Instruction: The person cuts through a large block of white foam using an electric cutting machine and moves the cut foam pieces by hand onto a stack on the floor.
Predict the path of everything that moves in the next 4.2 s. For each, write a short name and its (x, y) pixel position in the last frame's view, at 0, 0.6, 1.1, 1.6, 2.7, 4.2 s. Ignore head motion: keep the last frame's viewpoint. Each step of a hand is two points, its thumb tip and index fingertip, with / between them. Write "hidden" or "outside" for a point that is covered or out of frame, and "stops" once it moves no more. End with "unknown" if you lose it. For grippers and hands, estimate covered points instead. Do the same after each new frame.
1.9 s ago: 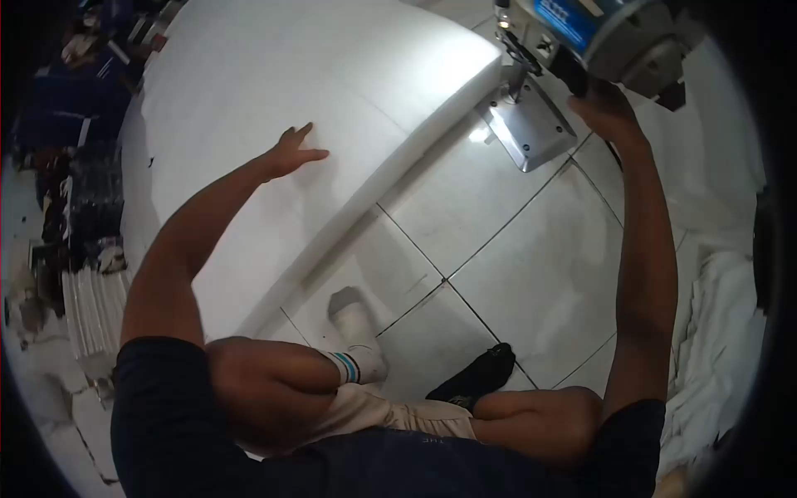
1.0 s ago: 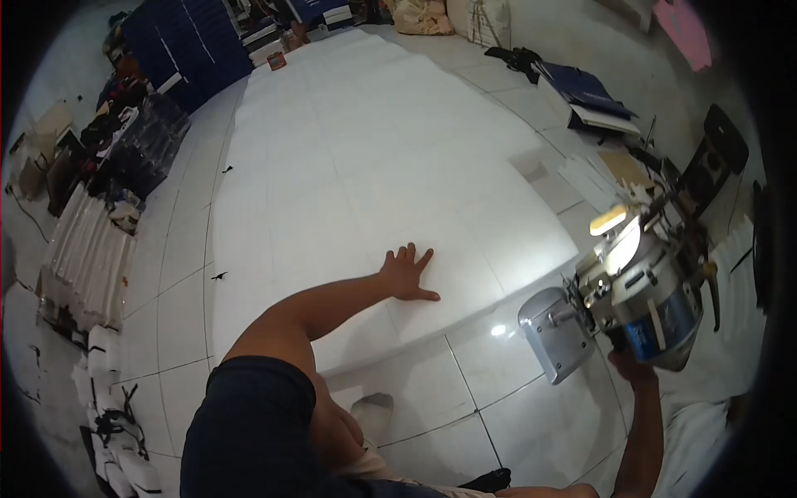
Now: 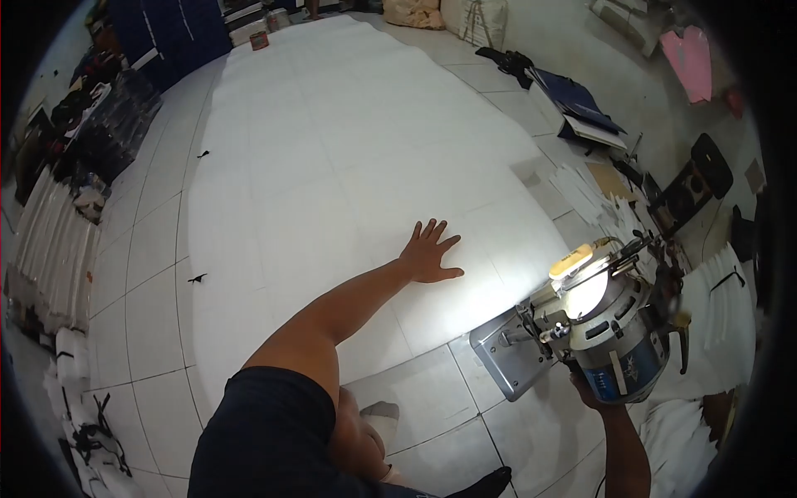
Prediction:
silver and blue electric cutting machine: (598, 326) (600, 330) (603, 323) (603, 335) (593, 322) (591, 278)
right hand: (573, 380)/(574, 366) (567, 369)/(570, 362) (566, 365)/(568, 354) (559, 368)/(567, 356) (549, 358)/(560, 344) (538, 331)/(556, 312)

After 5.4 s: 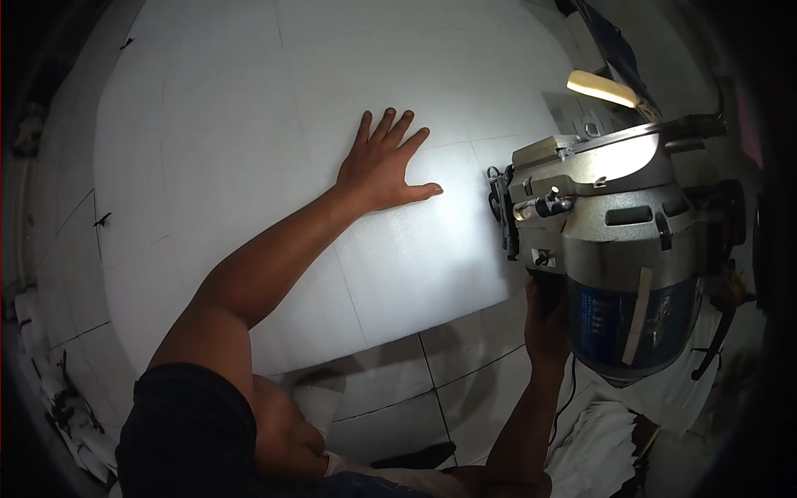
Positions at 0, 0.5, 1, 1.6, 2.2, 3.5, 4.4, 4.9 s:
silver and blue electric cutting machine: (613, 230) (600, 192) (597, 166) (587, 141) (585, 162) (583, 382) (592, 385) (588, 370)
right hand: (532, 282)/(547, 268) (529, 247)/(543, 242) (518, 221)/(544, 216) (508, 206)/(538, 202) (519, 254)/(536, 242) (550, 415)/(562, 408) (538, 418)/(546, 411) (536, 408)/(550, 400)

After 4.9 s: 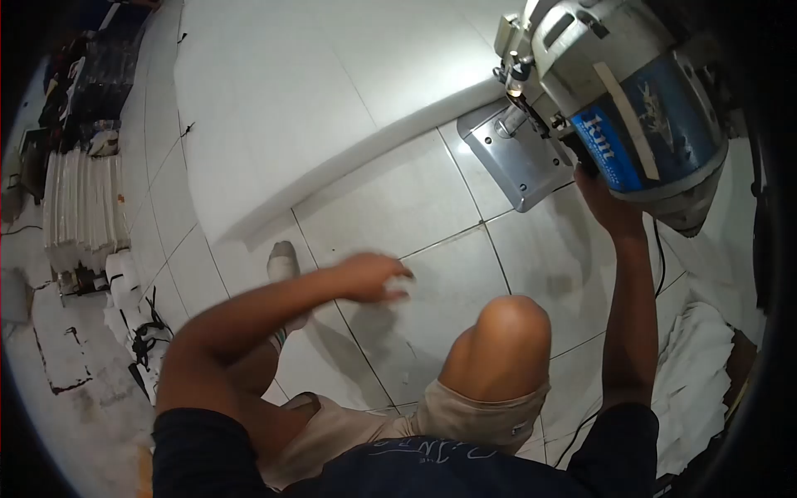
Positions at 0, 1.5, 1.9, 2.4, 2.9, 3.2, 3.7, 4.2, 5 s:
silver and blue electric cutting machine: (604, 93) (629, 123) (620, 126) (625, 87) (614, 63) (632, 80) (633, 82) (624, 66) (631, 93)
left hand: (400, 296)/(406, 280) (406, 57)/(424, 14) (453, 59)/(473, 19) (465, 55)/(480, 16) (459, 57)/(475, 17) unknown
right hand: (579, 172)/(590, 156) (586, 183)/(595, 170) (582, 153)/(594, 131) (551, 143)/(571, 136) (532, 122)/(555, 107) (539, 140)/(557, 131) (548, 137)/(568, 131) (540, 129)/(565, 120) (547, 135)/(571, 140)

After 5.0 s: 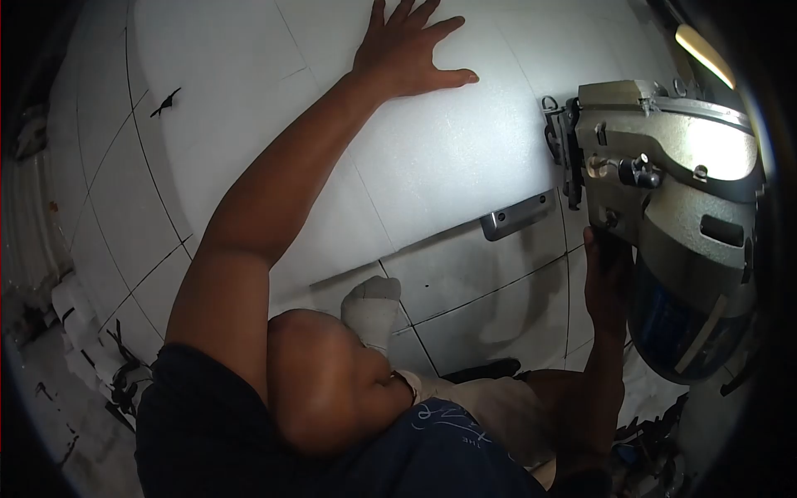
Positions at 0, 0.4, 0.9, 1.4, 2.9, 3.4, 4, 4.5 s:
silver and blue electric cutting machine: (673, 212) (674, 214) (674, 199) (672, 188) (667, 53) (664, 118) (626, 320) (615, 304)
right hand: (590, 238)/(603, 231) (587, 239)/(614, 225) (590, 221)/(598, 210) (587, 204)/(599, 205) (572, 101)/(604, 108) (579, 196)/(592, 177) (581, 341)/(588, 337) (570, 331)/(576, 322)

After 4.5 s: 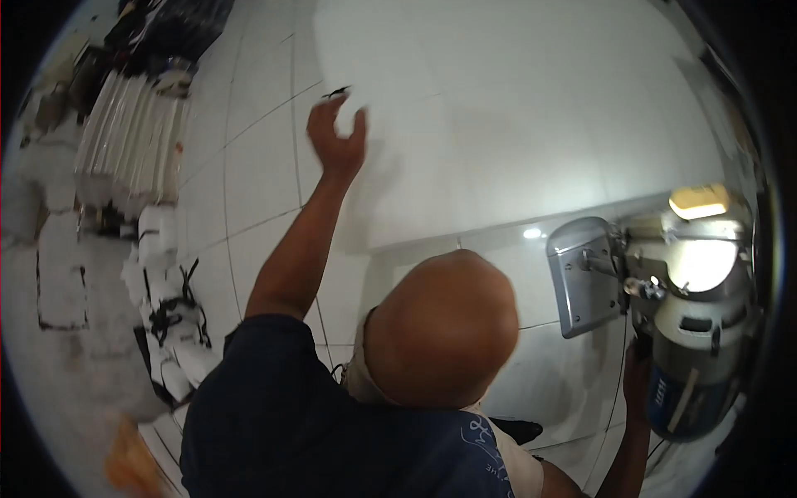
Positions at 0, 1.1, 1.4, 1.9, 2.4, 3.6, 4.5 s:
silver and blue electric cutting machine: (679, 305) (698, 328) (701, 333) (691, 323) (691, 294) (668, 327) (543, 343)
left hand: (364, 112)/(349, 98) (299, 273)/(283, 289) (302, 272)/(284, 287) (297, 267)/(281, 286) (254, 254)/(263, 262) (339, 185)/(364, 200) (331, 188)/(358, 202)
right hand: (634, 342)/(641, 335) (635, 349)/(649, 342) (636, 351)/(646, 352) (635, 354)/(641, 348) (637, 344)/(647, 344) (599, 363)/(618, 351) (485, 376)/(500, 359)

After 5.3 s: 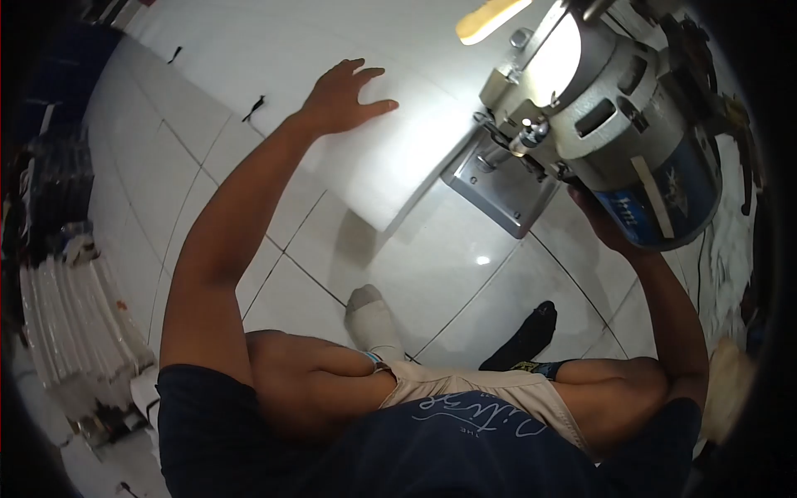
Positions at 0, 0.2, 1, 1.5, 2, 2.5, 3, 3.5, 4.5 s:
silver and blue electric cutting machine: (598, 124) (601, 132) (596, 116) (595, 109) (574, 93) (556, 73) (553, 66) (530, 55) (461, 8)
left hand: (391, 109)/(375, 70) (424, 127)/(407, 77) (427, 137)/(409, 82) unknown
right hand: (580, 192)/(579, 177) (576, 189)/(576, 171) (544, 181)/(556, 160) (543, 175)/(554, 155) (534, 153)/(541, 144) (516, 139)/(525, 128) (510, 132)/(521, 123) (502, 122)/(512, 113) (445, 86)/(456, 75)

